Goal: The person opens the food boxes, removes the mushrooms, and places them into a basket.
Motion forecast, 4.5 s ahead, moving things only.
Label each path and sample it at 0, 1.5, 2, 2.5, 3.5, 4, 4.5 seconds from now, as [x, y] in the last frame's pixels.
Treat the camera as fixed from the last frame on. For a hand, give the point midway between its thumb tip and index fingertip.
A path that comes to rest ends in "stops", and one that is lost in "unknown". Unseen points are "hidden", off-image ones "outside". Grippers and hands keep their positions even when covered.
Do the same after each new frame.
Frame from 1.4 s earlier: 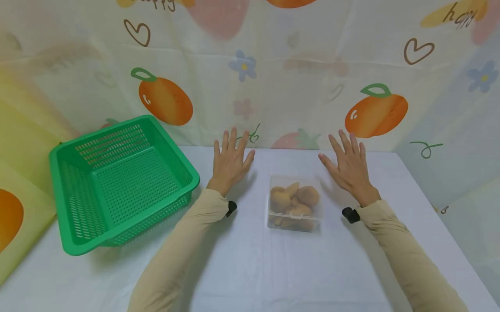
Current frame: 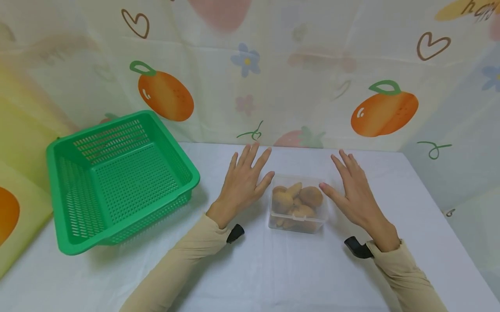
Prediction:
left hand: [266, 161] [296, 213] [294, 211] [296, 211] [285, 198] [275, 181] [272, 176]
right hand: [321, 170] [309, 199] [308, 200] [307, 199] [308, 199] [307, 200] [310, 203]

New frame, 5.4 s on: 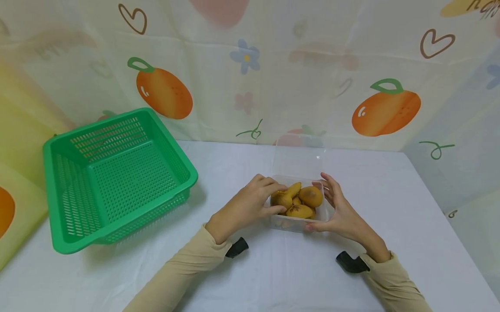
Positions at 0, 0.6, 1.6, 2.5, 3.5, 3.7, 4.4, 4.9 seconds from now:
yellow mushroom with slender stem: [286, 197] [288, 195] [279, 187] [273, 187] [272, 184] [266, 183] [229, 175] [201, 169]
left hand: [282, 199] [282, 198] [273, 186] [268, 186] [265, 183] [258, 182] [221, 175] [192, 169]

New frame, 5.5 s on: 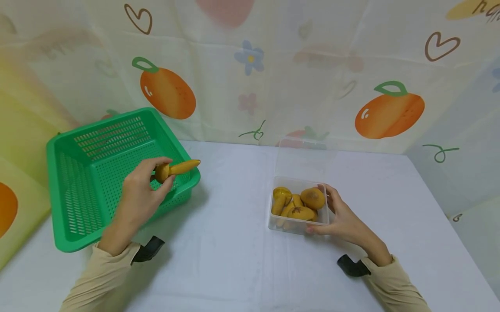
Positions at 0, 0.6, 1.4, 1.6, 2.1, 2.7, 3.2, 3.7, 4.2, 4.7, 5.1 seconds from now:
yellow mushroom with slender stem: [177, 169] [164, 176] [162, 186] stops
left hand: [169, 170] [158, 175] [163, 183] [163, 183] [161, 180] [169, 176] [195, 177] [232, 182] [257, 186] [282, 190] [295, 192]

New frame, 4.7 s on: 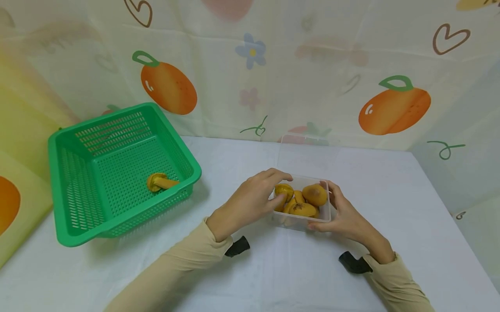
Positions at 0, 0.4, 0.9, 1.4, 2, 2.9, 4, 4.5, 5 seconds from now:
yellow mushroom with broad brownish cap: [315, 195] [315, 195] [315, 195] [317, 195] [314, 194] [304, 193] [287, 184] [275, 184] [273, 192]
left hand: [283, 187] [297, 189] [309, 193] [316, 196] [313, 194] [302, 196] [284, 189] [269, 187] [268, 195]

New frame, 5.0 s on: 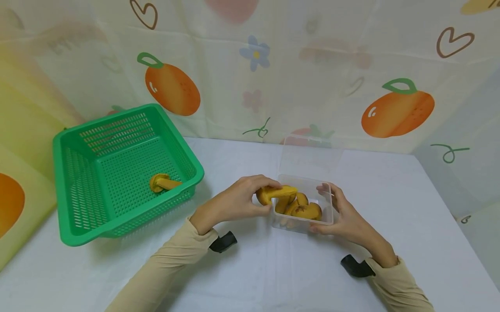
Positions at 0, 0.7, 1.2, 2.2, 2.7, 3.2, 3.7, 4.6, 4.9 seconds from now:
yellow mushroom with broad brownish cap: [275, 193] [254, 184] [230, 179] [177, 166] [165, 168] [155, 172] [156, 184] [150, 194] [149, 197]
left hand: [270, 196] [250, 188] [226, 184] [172, 171] [160, 172] [150, 176] [152, 188] [157, 184] [160, 179]

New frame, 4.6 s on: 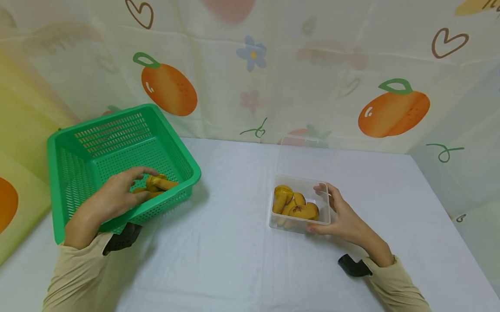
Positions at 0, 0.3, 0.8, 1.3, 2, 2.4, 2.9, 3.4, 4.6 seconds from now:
left hand: [153, 185] [157, 180] [172, 175] [202, 175] [252, 186] [271, 191] [291, 203] [299, 209] [304, 210]

